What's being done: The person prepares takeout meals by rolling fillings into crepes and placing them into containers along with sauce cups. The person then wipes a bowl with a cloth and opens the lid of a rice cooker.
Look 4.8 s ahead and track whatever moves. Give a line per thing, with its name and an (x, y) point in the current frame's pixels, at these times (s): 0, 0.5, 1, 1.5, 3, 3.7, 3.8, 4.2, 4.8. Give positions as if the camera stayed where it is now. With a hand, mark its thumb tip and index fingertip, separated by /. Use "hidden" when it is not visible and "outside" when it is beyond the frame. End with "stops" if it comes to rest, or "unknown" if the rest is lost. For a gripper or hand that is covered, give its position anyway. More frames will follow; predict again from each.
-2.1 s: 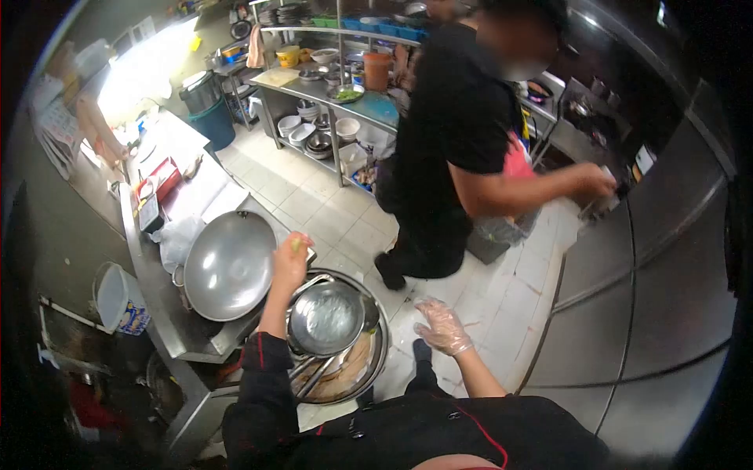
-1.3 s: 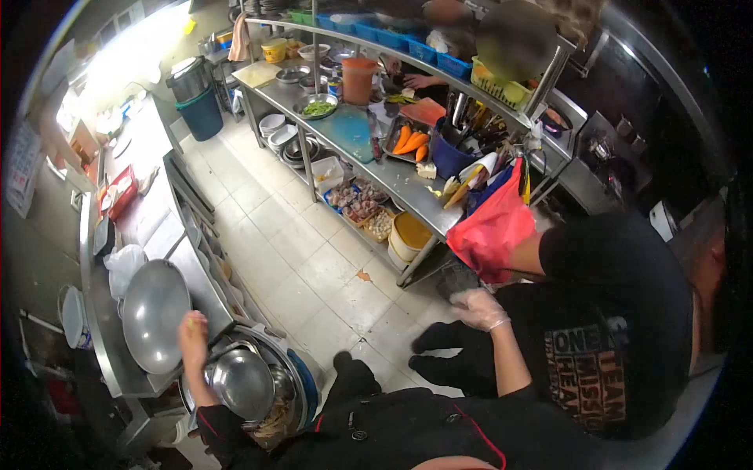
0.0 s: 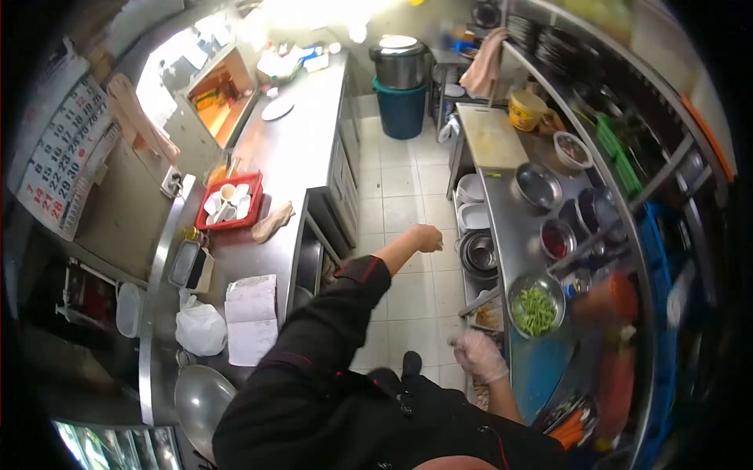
pale green lettuce leaf: (381, 180) (392, 153) (396, 143) (363, 104) (319, 59) stops
left hand: (437, 246)/(432, 243) (381, 182)/(379, 185) (401, 143)/(398, 147) (366, 103)/(362, 105) (322, 59)/(317, 61) (357, 36)/(349, 36) (360, 29)/(351, 29) (362, 21)/(361, 24) outside
right hand: (457, 350)/(452, 345) (417, 198)/(417, 194) (430, 86)/(429, 85) (391, 104)/(389, 104) (360, 43)/(359, 43) (368, 31)/(367, 30) (371, 30)/(371, 30) (374, 24)/(376, 22) (357, 28)/(359, 29)

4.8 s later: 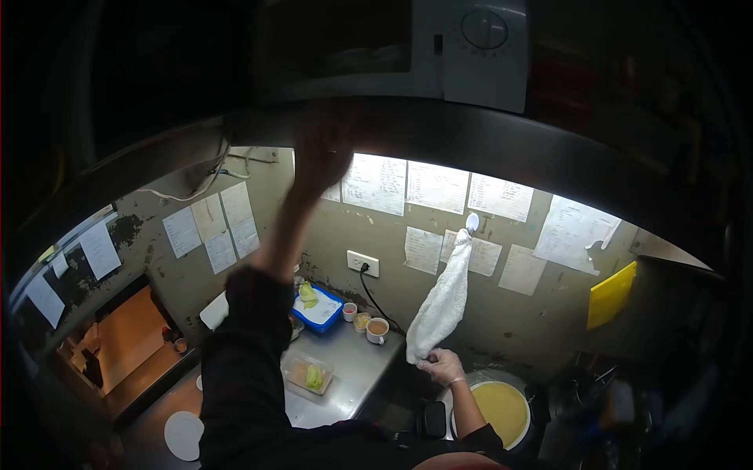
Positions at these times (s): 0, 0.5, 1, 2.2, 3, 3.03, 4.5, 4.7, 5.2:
white towel: (442, 303) (439, 334) stops
microwave door: (347, 49) (293, 37) (284, 38) hidden hidden hidden hidden hidden hidden
small white lid: hidden hidden hidden (440, 386) (468, 400) (468, 399) hidden hidden hidden
small white cup: hidden hidden hidden (500, 404) (512, 407) (515, 407) hidden hidden hidden
shredded vegetable filling: hidden hidden hidden hidden (501, 422) (501, 422) (487, 415) stops
left hand: (364, 117)/(358, 100) (369, 64)/(364, 44) (340, 87)/(337, 60) (451, 407)/(451, 376) (478, 417)/(477, 390) (477, 416)/(476, 389) (400, 411)/(399, 402) stops
right hand: (420, 364)/(429, 356) (410, 390)/(413, 376) (400, 396)/(402, 382) (504, 401)/(501, 395) (505, 409)/(520, 399) (509, 407)/(524, 398) (492, 420)/(493, 420) (497, 422)/(498, 421) (486, 429)/(495, 409)

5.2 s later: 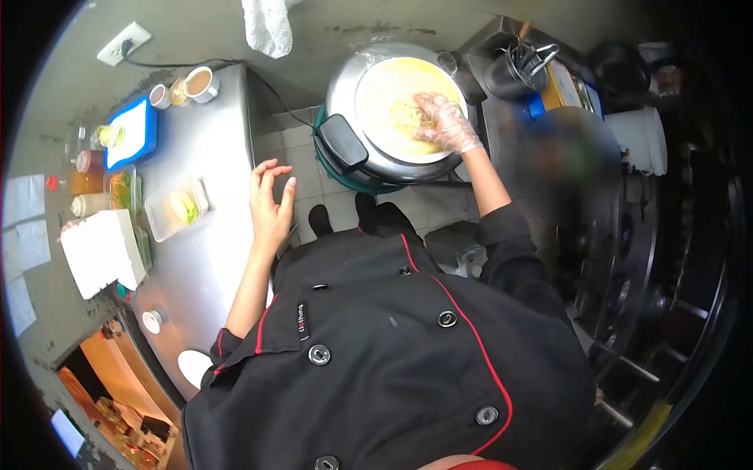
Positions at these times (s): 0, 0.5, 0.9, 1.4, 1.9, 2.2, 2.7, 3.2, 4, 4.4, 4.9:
left hand: (291, 180)/(286, 170) (308, 175)/(301, 169) (326, 187)/(318, 183) (306, 191)/(299, 187) (311, 173)/(303, 168) (321, 165)/(312, 159) (341, 151)/(335, 142) (346, 146)/(339, 138) (343, 159)/(336, 152) (339, 158)/(332, 151) (355, 141)/(351, 132)
right hand: (419, 131)/(418, 101) (412, 129)/(411, 94) (395, 122)/(388, 100) (413, 96)/(411, 92) (401, 127)/(397, 93) (394, 127)/(387, 108) (429, 133)/(423, 95) (424, 139)/(423, 96) (404, 126)/(397, 96) (415, 128)/(410, 84) (440, 131)/(438, 97)

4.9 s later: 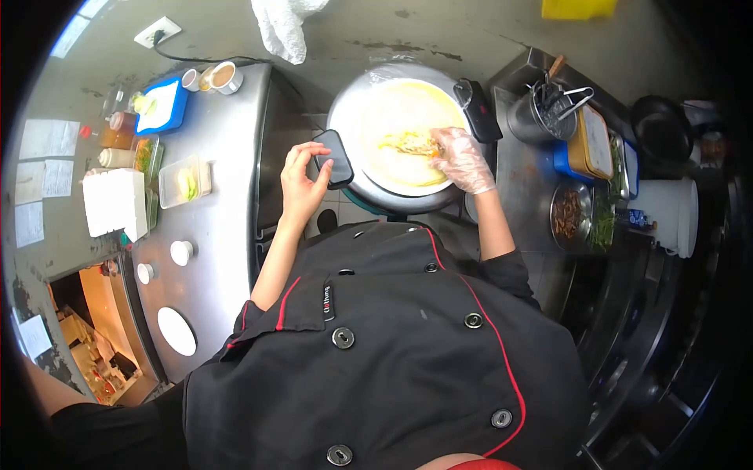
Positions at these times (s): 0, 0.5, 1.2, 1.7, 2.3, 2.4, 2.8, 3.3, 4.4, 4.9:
shredded vegetable filling: (413, 143) (399, 139) (403, 141) (396, 137) (418, 149) (418, 149) (418, 149) (418, 149) (409, 145) (405, 144)
left hand: (328, 161)/(325, 152) (328, 160)/(324, 151) (367, 176)/(368, 170) (384, 180)/(384, 171) (391, 183)/(395, 175) (396, 184)/(401, 177) (404, 177)/(406, 172) (409, 172)/(410, 164) (395, 169)/(398, 164) (392, 169)/(398, 163)
right hand: (430, 165)/(435, 128) (401, 157)/(401, 122) (392, 146)/(389, 129) (391, 155)/(389, 127) (454, 142)/(461, 119) (471, 150)/(478, 131) (474, 177)/(479, 164) (426, 178)/(431, 173) (423, 184)/(423, 174) (420, 180)/(417, 170)

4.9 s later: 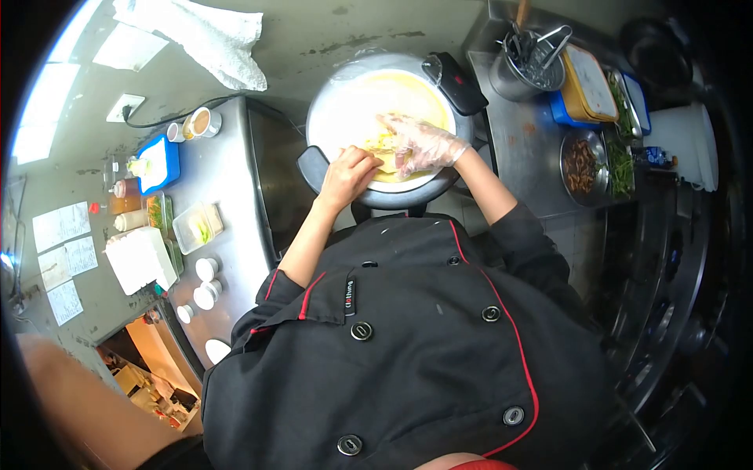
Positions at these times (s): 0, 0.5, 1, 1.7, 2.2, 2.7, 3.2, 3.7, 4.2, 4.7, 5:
left hand: (375, 171)/(378, 164) (378, 166)/(377, 160) (382, 124)/(380, 115) (411, 151)/(412, 115) (417, 150)/(415, 119) (410, 152)/(426, 120) (413, 150)/(424, 123) (411, 149)/(417, 123) (410, 146)/(416, 122) (414, 141)/(415, 120) (390, 144)/(394, 125)
right hand: (406, 174)/(400, 166) (409, 163)/(411, 155) (414, 121)/(415, 118) (418, 103)/(420, 102) (440, 144)/(443, 132) (421, 154)/(413, 144) (443, 117)/(434, 109) (429, 123)/(431, 106) (426, 139)/(426, 126) (424, 130)/(427, 123) (404, 152)/(417, 123)

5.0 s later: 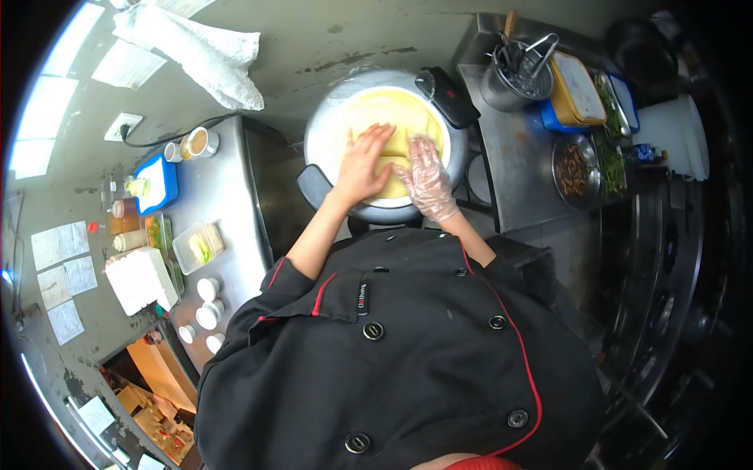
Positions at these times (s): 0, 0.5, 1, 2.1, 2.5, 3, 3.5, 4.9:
yellow crepe: (386, 129) (380, 133) (382, 133) (378, 137) (378, 134) (373, 137) (370, 146) (383, 135)
left hand: (388, 161)/(392, 142) (342, 159)/(340, 154) (341, 156)/(344, 149) (351, 183)/(362, 164) (340, 157)/(346, 148) (343, 131)/(336, 121) (211, 217)/(206, 214) (346, 141)/(348, 135)
right hand: (402, 168)/(413, 139) (402, 171)/(411, 139) (403, 171)/(411, 138) (373, 189)/(367, 156) (372, 186)/(367, 153) (376, 186)/(366, 153) (374, 184)/(363, 151) (376, 187)/(369, 155)

